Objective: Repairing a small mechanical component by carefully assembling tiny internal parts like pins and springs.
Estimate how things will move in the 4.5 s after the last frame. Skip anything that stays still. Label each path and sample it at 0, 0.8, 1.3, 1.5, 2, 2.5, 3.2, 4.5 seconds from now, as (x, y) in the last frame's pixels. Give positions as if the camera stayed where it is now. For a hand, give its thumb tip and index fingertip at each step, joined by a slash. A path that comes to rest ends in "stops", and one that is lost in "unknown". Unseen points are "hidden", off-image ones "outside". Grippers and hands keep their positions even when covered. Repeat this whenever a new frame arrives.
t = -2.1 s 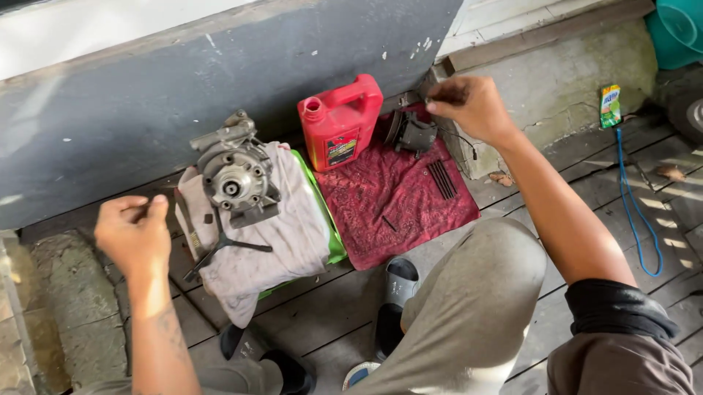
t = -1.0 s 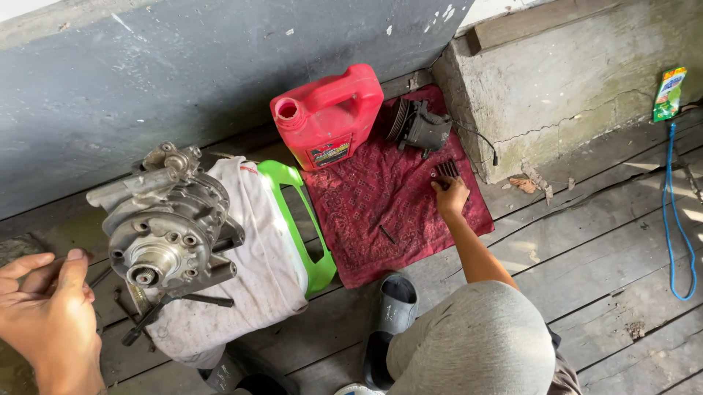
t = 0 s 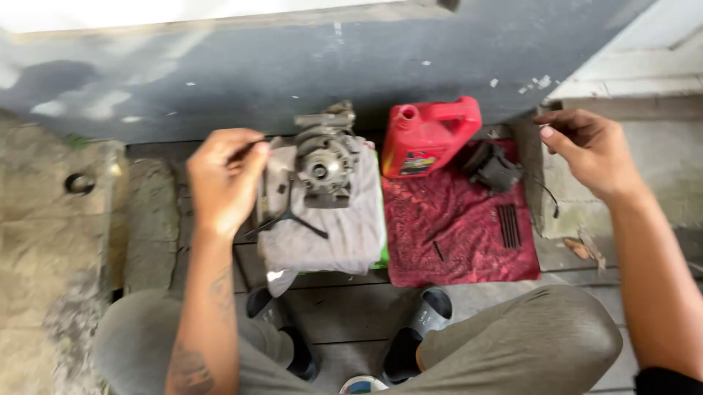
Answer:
small metal washer: (542, 126) (339, 173) (344, 177) (343, 178) (342, 179) (340, 179) (337, 183) (341, 167)
left hand: (262, 153)/(256, 141) (250, 185)/(253, 173) (255, 189)/(257, 178) (256, 188)/(258, 177) (263, 189)/(264, 179) (266, 190)/(267, 180) (268, 191)/(269, 181) (251, 181)/(249, 173)
right hand: (546, 135)/(541, 122) (342, 182)/(343, 166) (347, 187)/(347, 176) (346, 187)/(344, 176) (343, 189)/(343, 177) (342, 189)/(343, 176) (341, 191)/(335, 181) (348, 172)/(341, 166)

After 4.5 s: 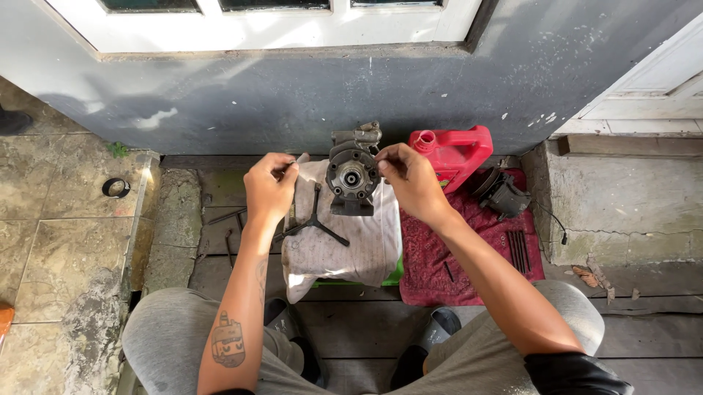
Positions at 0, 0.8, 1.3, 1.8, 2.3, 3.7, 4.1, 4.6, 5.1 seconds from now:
small metal washer: (377, 161) (386, 153) (390, 165) (378, 190) (379, 195) (369, 196) (373, 195) (366, 191) (368, 197)
left hand: (296, 169)/(294, 162) (307, 198)/(309, 194) (332, 169)/(331, 161) (372, 194)/(373, 185) (371, 198)/(373, 191) (362, 201)/(363, 208) (362, 203)/(365, 199) (361, 201)/(364, 201) (361, 200)/(366, 206)
right hand: (383, 166)/(377, 160) (392, 153)/(392, 147) (389, 176)/(396, 157) (383, 200)/(381, 185) (381, 206)/(383, 193) (371, 206)/(371, 193) (374, 203)/(376, 192) (372, 196)/(368, 192) (370, 204)/(367, 194)

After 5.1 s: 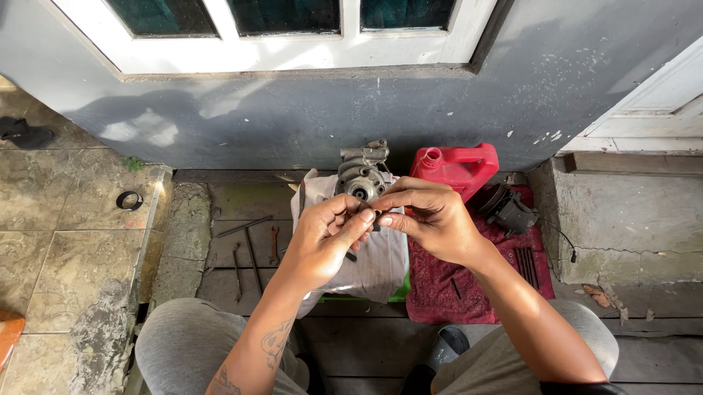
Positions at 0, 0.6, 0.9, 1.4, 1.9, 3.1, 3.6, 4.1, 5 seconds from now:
small metal washer: (377, 214) (378, 217) (376, 213) (381, 202) (383, 203) (376, 200) (374, 192) (366, 192) (367, 199)
left hand: (370, 216)/(374, 222) (370, 216)/(374, 222) (366, 215)/(371, 216) (306, 202)/(309, 198) (311, 217)/(313, 213) (370, 202)/(375, 198) (344, 193)/(350, 187) (364, 201)/(365, 189) (362, 200)/(367, 201)
right hand: (379, 221)/(376, 211) (379, 224)/(383, 212) (379, 216)/(383, 212) (394, 203)/(403, 201) (393, 199)/(394, 195) (376, 205)/(391, 202) (379, 197)/(377, 191) (376, 198)/(370, 192) (372, 205)/(373, 201)

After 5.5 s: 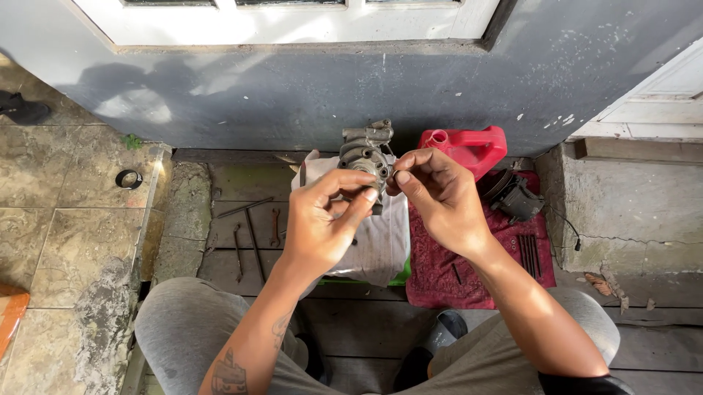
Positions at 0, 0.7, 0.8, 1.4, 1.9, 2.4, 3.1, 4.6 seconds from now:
small metal washer: (394, 174) (376, 190) (373, 188) (379, 185) (374, 186) (384, 181) (379, 189) (373, 186)
left hand: (372, 196)/(375, 182) (370, 195)/(372, 190) (367, 194)/(370, 191) (354, 186)/(356, 179) (369, 190)/(369, 183) (332, 176)/(331, 166) (374, 196)/(378, 185) (365, 187)/(356, 178)
right hand: (397, 175)/(393, 168) (377, 199)/(378, 190) (377, 199)/(378, 188) (384, 193)/(384, 188) (377, 195)/(376, 188) (391, 188)/(386, 180) (383, 198)/(401, 164) (374, 195)/(378, 186)

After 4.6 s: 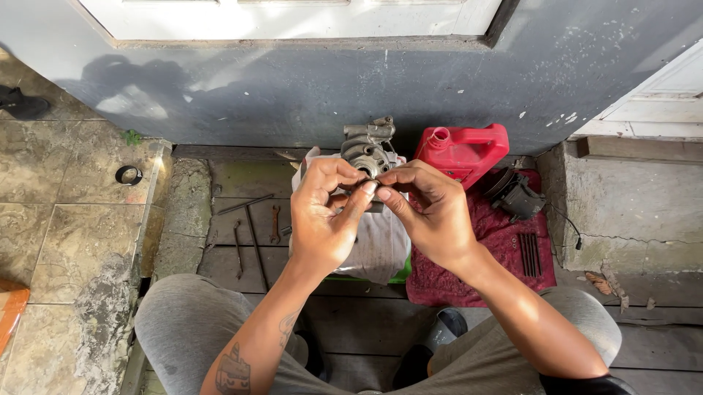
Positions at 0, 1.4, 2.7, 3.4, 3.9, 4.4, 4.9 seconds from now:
small metal washer: (376, 183) (383, 181) (377, 181) (374, 191) (380, 193) (389, 188) (391, 206)
left hand: (368, 184)/(359, 175) (374, 191)/(371, 174) (369, 183)/(343, 190) (371, 194)/(346, 206) (376, 196)/(349, 210) (385, 193)/(357, 201) (388, 210)/(358, 209)
right hand: (377, 192)/(381, 184) (381, 191)/(384, 178) (379, 191)/(380, 183) (387, 199)/(382, 197) (388, 197)/(386, 195) (397, 197)/(396, 193) (397, 214)/(396, 211)

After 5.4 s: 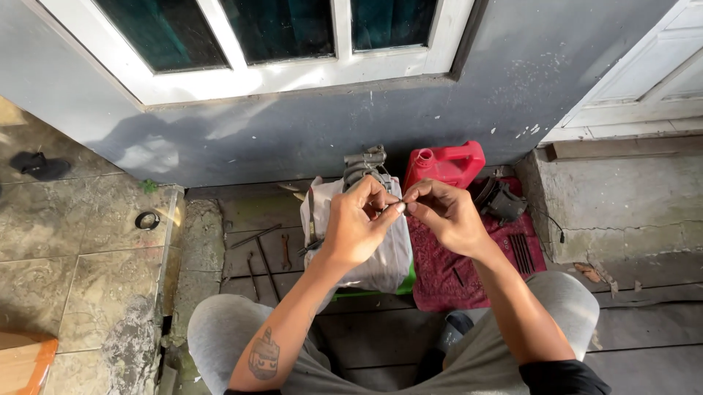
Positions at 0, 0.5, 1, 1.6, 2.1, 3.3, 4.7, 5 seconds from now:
left hand: (402, 207)/(381, 212) (400, 200)/(376, 211) (402, 202)/(379, 209) (398, 195)/(386, 203) (402, 203)/(380, 213) (399, 193)/(373, 212) (395, 193)/(375, 203) (376, 177)/(365, 197)
right hand: (406, 207)/(407, 205) (405, 200)/(407, 198) (410, 204)/(408, 204) (410, 195)/(408, 189) (413, 201)/(408, 193) (408, 195)/(405, 199) (401, 197)/(398, 194) (408, 196)/(405, 192)

